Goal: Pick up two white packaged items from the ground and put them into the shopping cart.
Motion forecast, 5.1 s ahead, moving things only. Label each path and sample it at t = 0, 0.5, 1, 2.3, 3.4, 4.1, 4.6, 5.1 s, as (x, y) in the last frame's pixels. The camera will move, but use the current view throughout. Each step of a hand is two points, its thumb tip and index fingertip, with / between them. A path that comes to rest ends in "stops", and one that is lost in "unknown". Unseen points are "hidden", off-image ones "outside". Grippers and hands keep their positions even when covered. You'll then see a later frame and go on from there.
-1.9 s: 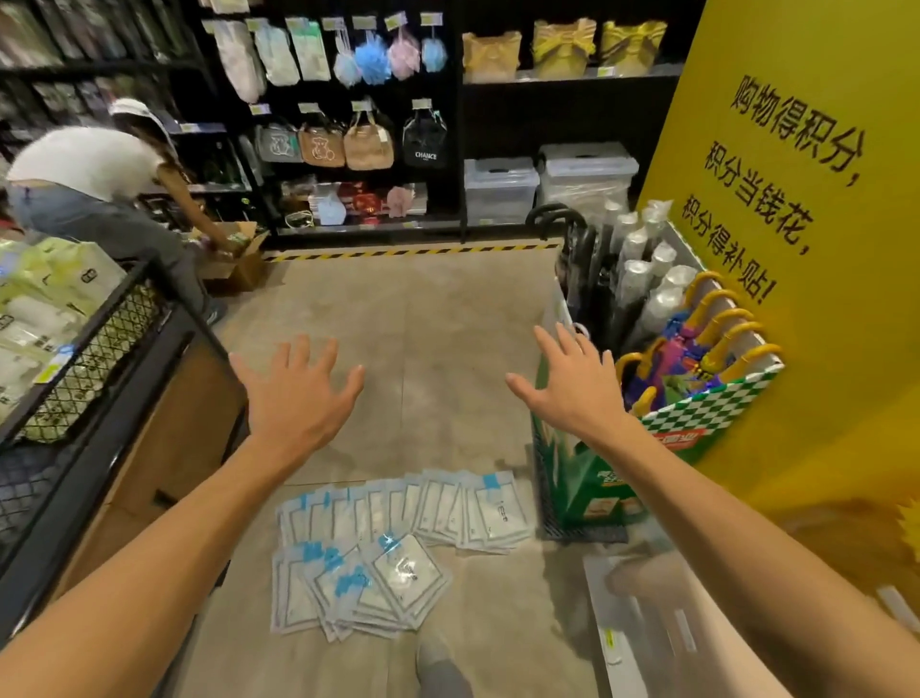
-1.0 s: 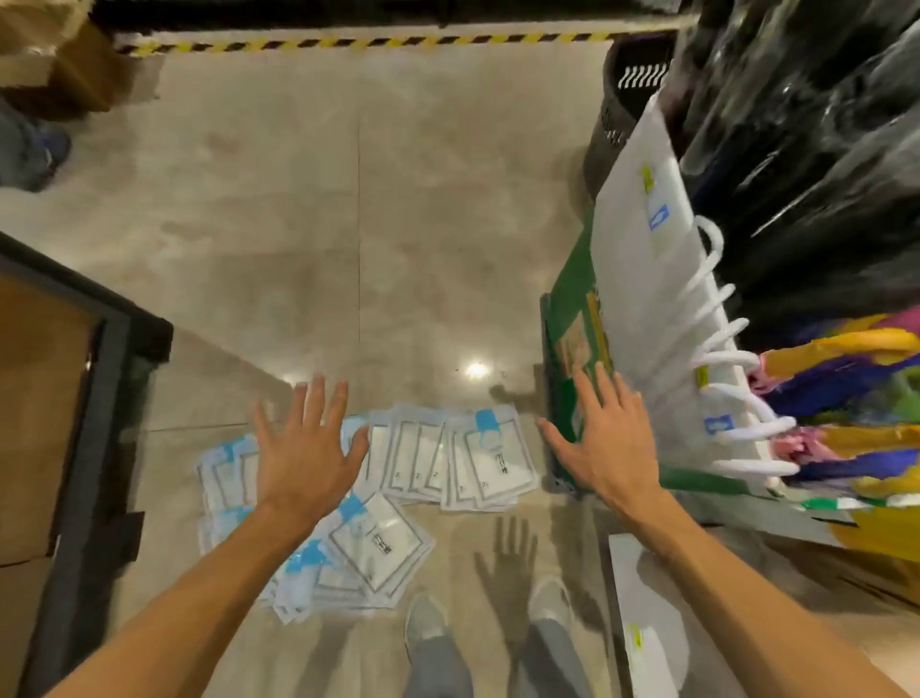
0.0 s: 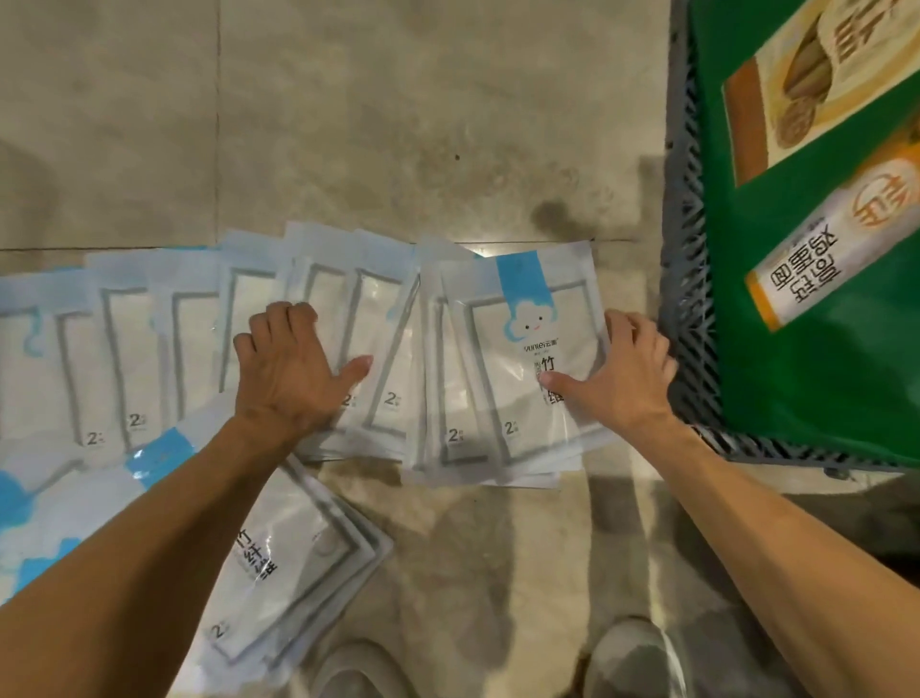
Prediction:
white bamboo-fiber cloth packet: (368, 338) (367, 332) (327, 312) hidden hidden hidden hidden hidden
white bamboo-fiber cloth packet: (532, 357) (550, 357) (569, 334) hidden hidden hidden hidden hidden
left hand: (366, 360)/(304, 335) (365, 343)/(331, 346) (302, 329)/(285, 315) unknown
right hand: (539, 375)/(605, 320) (543, 378)/(579, 356) (560, 362)/(577, 335) unknown

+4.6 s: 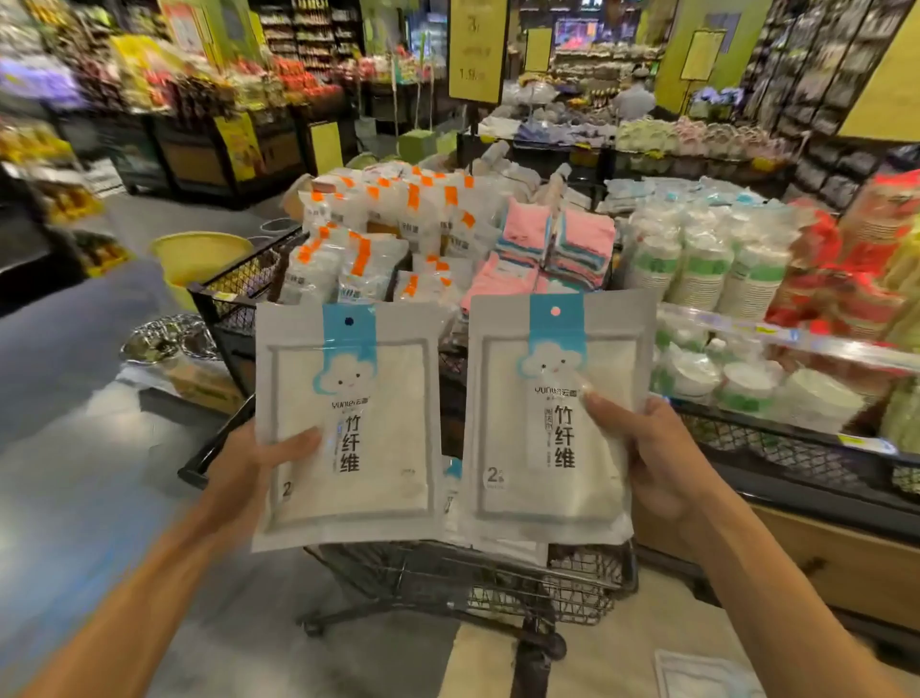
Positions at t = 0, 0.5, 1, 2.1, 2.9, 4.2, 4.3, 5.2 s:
white bamboo-fiber cloth packet: (349, 425) (405, 372) (441, 426) (447, 503) (450, 495) (504, 388) (504, 388) hidden
white bamboo-fiber cloth packet: (556, 417) (551, 354) (546, 420) (515, 509) (511, 502) (548, 419) (548, 419) hidden
left hand: (329, 435)/(327, 403) (390, 379)/(379, 372) (426, 421)/(429, 416) (440, 491)/(432, 489) (446, 481)/(439, 464) (557, 285)/(549, 269) (576, 272)/(570, 255) (870, 406)/(887, 385)
right hand: (589, 403)/(573, 391) (572, 362)/(561, 357) (564, 420)/(561, 424) (521, 504)/(531, 507) (522, 498)/(552, 490) (657, 316)/(679, 314) (683, 306)/(709, 303) outside

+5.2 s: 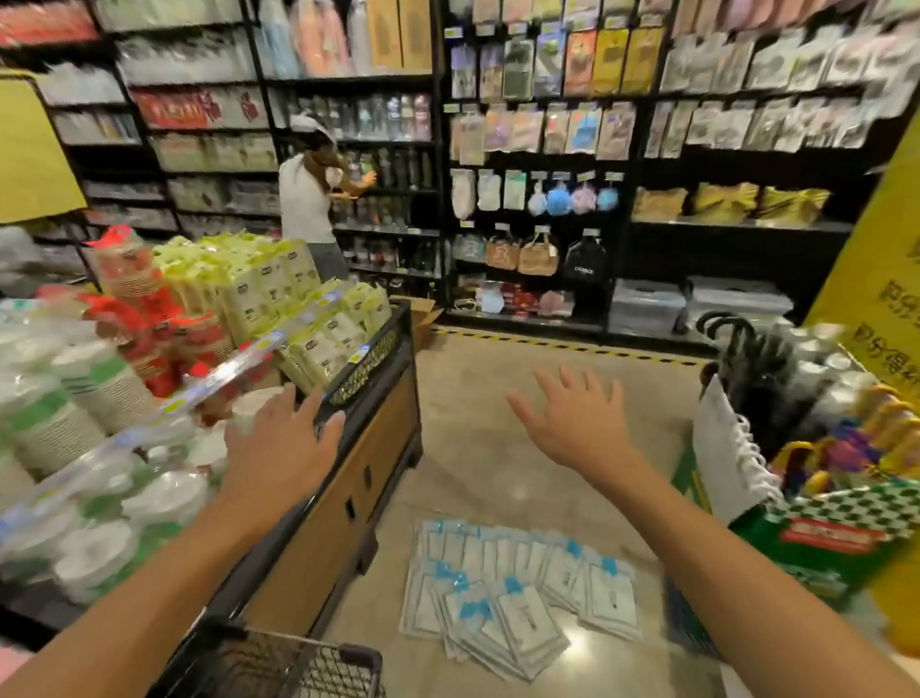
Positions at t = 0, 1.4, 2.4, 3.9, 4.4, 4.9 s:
white bamboo-fiber cloth packet: (565, 570) (565, 570) (565, 570) (564, 565) (551, 541) (545, 491)
white bamboo-fiber cloth packet: (611, 594) (611, 594) (611, 594) (614, 592) (613, 566) (610, 500)
left hand: (339, 411)/(320, 388) (576, 410)/(564, 404) (557, 546)/(547, 534) (563, 574)/(558, 567) (546, 549)/(543, 542) (541, 498)/(536, 490)
right hand: (512, 390)/(536, 364) (693, 419)/(711, 418) (630, 567)/(650, 562) (622, 596)/(627, 595) (622, 567)/(624, 564) (618, 497)/(620, 494)

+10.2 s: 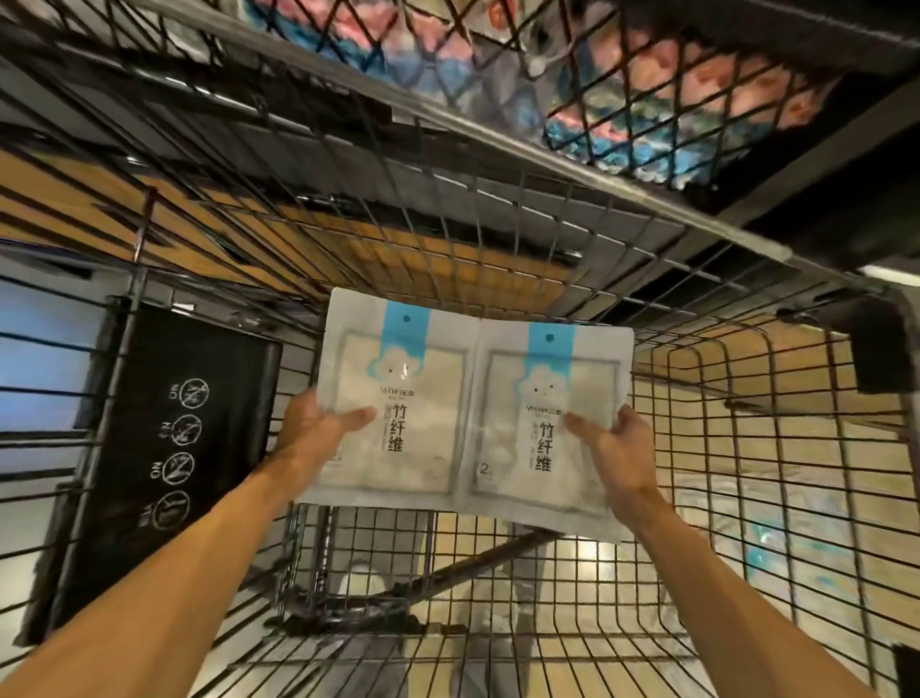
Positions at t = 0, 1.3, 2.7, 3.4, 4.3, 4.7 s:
white bamboo-fiber cloth packet: (392, 403) (410, 427) hidden hidden hidden hidden
white bamboo-fiber cloth packet: (548, 426) (609, 439) (609, 439) hidden hidden hidden
left hand: (376, 413)/(370, 394) (392, 373)/(350, 311) unknown
right hand: (565, 428)/(580, 411) (616, 392)/(653, 331) unknown

